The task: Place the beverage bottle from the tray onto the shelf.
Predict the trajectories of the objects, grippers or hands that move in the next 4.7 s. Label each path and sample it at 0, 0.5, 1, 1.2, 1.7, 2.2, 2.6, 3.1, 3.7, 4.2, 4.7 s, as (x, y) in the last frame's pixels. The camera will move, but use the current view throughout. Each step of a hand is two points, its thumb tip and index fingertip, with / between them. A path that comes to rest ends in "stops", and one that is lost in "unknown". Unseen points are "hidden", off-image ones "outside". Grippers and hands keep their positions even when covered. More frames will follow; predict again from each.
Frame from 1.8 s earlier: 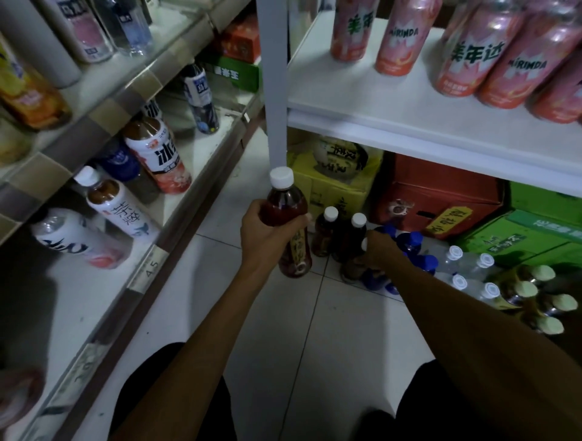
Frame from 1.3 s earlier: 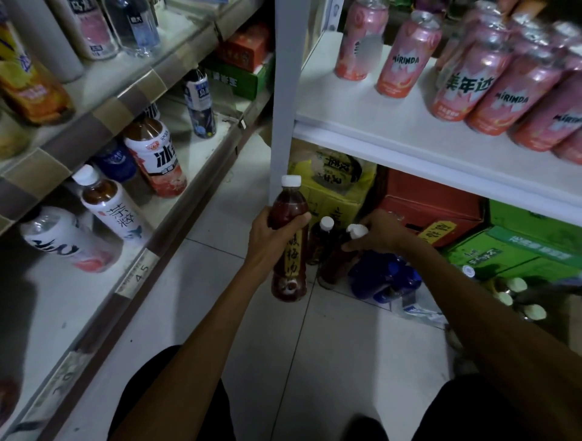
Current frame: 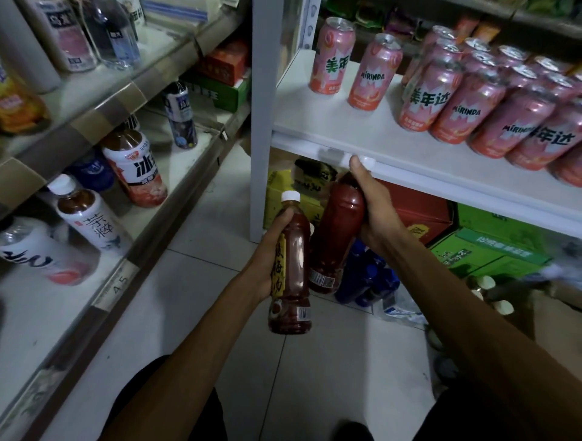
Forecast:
dark red plum drink bottle with white cap: (291, 266) (294, 256) (273, 245) (256, 239) hidden hidden hidden hidden hidden hidden hidden
dark red plum drink bottle with white cap: (338, 229) (333, 209) (340, 230) (360, 255) hidden hidden hidden hidden hidden hidden hidden
left hand: (299, 214)/(317, 230) (295, 207)/(313, 216) (280, 225)/(282, 242) (248, 220)/(269, 244) unknown
right hand: (342, 162)/(330, 181) (312, 216)/(314, 207) (315, 246)/(321, 229) (332, 274)/(332, 259) unknown

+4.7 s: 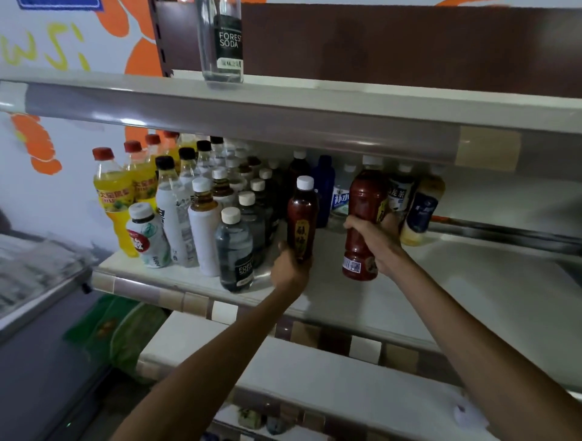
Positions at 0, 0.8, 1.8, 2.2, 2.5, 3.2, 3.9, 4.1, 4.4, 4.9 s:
dark red plum drink bottle with white cap: (302, 223) (293, 195) (292, 173) (292, 173) (292, 173) (292, 173) (292, 173) (292, 173) hidden hidden
dark red plum drink bottle with white cap: (366, 221) (374, 218) (285, 210) (279, 208) stops
left hand: (310, 256)/(289, 249) (302, 225)/(278, 211) (293, 288)/(289, 272) (294, 290)/(290, 273) (294, 288)/(291, 271) (296, 290)/(295, 269) (275, 326)/(277, 306) (264, 337)/(272, 313) (268, 372)/(287, 337) outside
right hand: (343, 224)/(355, 216) (358, 226)/(369, 212) (271, 226)/(294, 213) (273, 235)/(294, 222) (277, 233)/(297, 217) (311, 257)/(321, 240) (307, 325)/(320, 314) (298, 345)/(313, 333) (310, 419)/(338, 410) outside

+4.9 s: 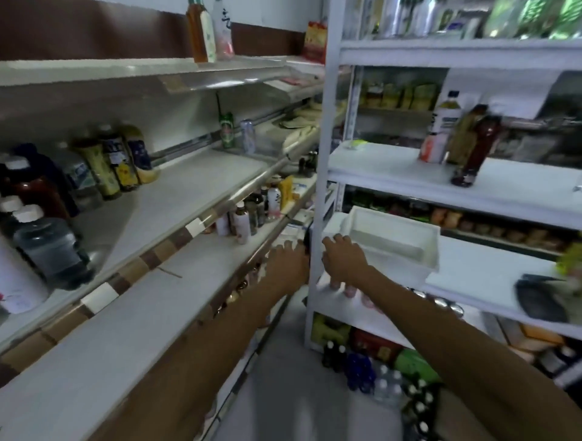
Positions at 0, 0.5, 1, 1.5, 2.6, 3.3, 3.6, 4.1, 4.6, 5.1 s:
dark red plum drink bottle with white cap: (328, 355) (328, 355) (328, 355) (328, 355) (328, 355) (328, 355) (328, 351) (323, 343) (311, 341) (313, 344)
left hand: (305, 263)/(299, 257) (380, 271)/(372, 259) (409, 290)/(401, 278) (389, 311)/(384, 296) (317, 362)/(312, 353) (324, 368)/(318, 357) (336, 356)/(327, 346) (329, 346)/(320, 337) (315, 333)/(313, 332) (320, 342)/(317, 337)
right hand: (324, 256)/(326, 242) (405, 265)/(406, 256) (442, 284)/(445, 280) (423, 314)/(426, 302) (339, 367)/(343, 364) (340, 361)/(344, 361) (341, 358)/(347, 355) (337, 357)/(344, 352) (333, 357)/(340, 352) (333, 354)/(336, 348)

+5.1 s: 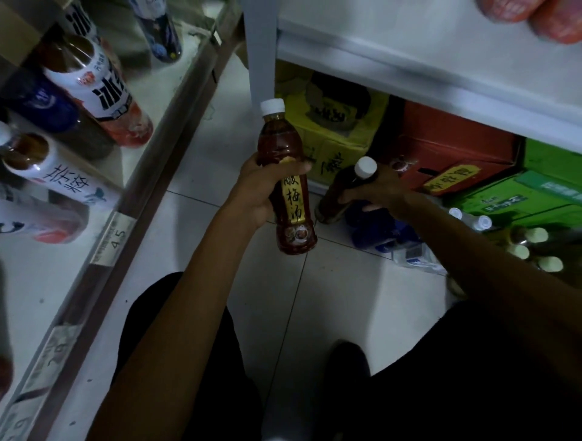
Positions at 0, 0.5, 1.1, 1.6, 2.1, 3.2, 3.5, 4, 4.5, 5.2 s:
dark red plum drink bottle with white cap: (286, 180) (291, 170) (300, 175) (294, 201) (191, 410) hidden hidden hidden hidden hidden
dark red plum drink bottle with white cap: (344, 191) (400, 148) (351, 174) (344, 193) (394, 289) hidden hidden hidden hidden hidden
left hand: (309, 172)/(298, 158) (308, 136)/(307, 144) (287, 138)/(310, 151) (273, 170)/(308, 181) (325, 345)/(288, 294) unknown
right hand: (341, 199)/(346, 181) (420, 97)/(372, 113) (329, 170)/(321, 161) (311, 193)/(325, 171) (346, 295)/(368, 235) unknown

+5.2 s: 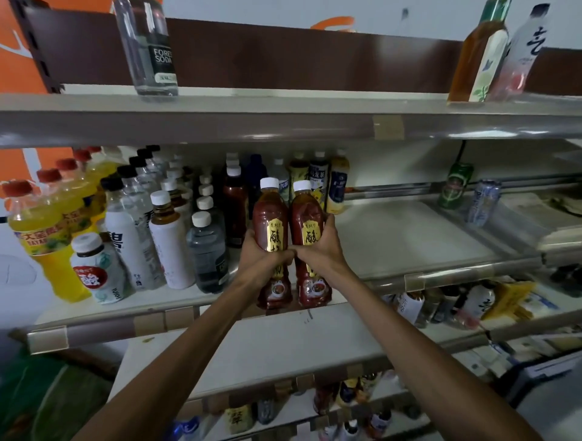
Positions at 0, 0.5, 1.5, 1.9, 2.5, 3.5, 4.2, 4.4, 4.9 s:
dark red plum drink bottle with white cap: (272, 246) (261, 220) (254, 228) (247, 221) (239, 214) (229, 202) stops
dark red plum drink bottle with white cap: (309, 246) (322, 226) (321, 232) (323, 233) (326, 235) (325, 235) (243, 235) (247, 235) (240, 234)
left hand: (293, 257)/(269, 229) (285, 231)/(253, 214) (273, 262)/(249, 258) (261, 256)/(246, 256) (251, 259)/(251, 249) (254, 266)/(251, 272) (209, 283)/(203, 292) (213, 282)/(205, 291) (218, 285)/(206, 298)
right hand: (278, 246)/(310, 217) (300, 232)/(329, 201) (304, 238)/(326, 214) (304, 242)/(328, 216) (307, 245)/(329, 220) (304, 260)/(326, 237) (228, 264)/(251, 237) (231, 265)/(254, 239) (230, 272)/(248, 243)

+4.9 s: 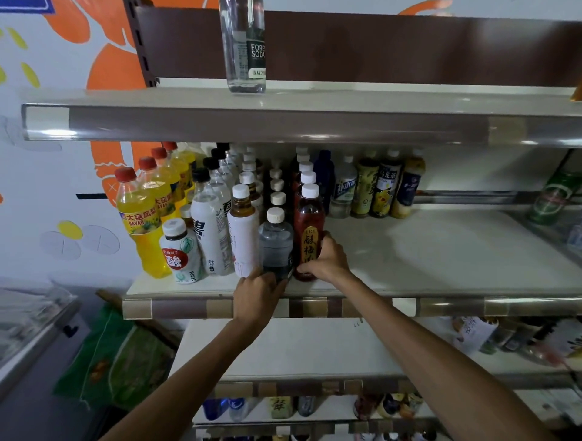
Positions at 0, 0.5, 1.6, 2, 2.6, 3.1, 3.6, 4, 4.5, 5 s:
left hand: (284, 281)/(273, 292) (287, 280)/(277, 291) (286, 279)/(277, 289) (283, 280)/(276, 289) (316, 350)/(314, 331) outside outside outside outside outside
right hand: (296, 270)/(314, 242) (297, 268)/(316, 240) (313, 282)/(323, 259) (332, 284)/(344, 270) (387, 365)/(401, 338) outside outside outside outside outside

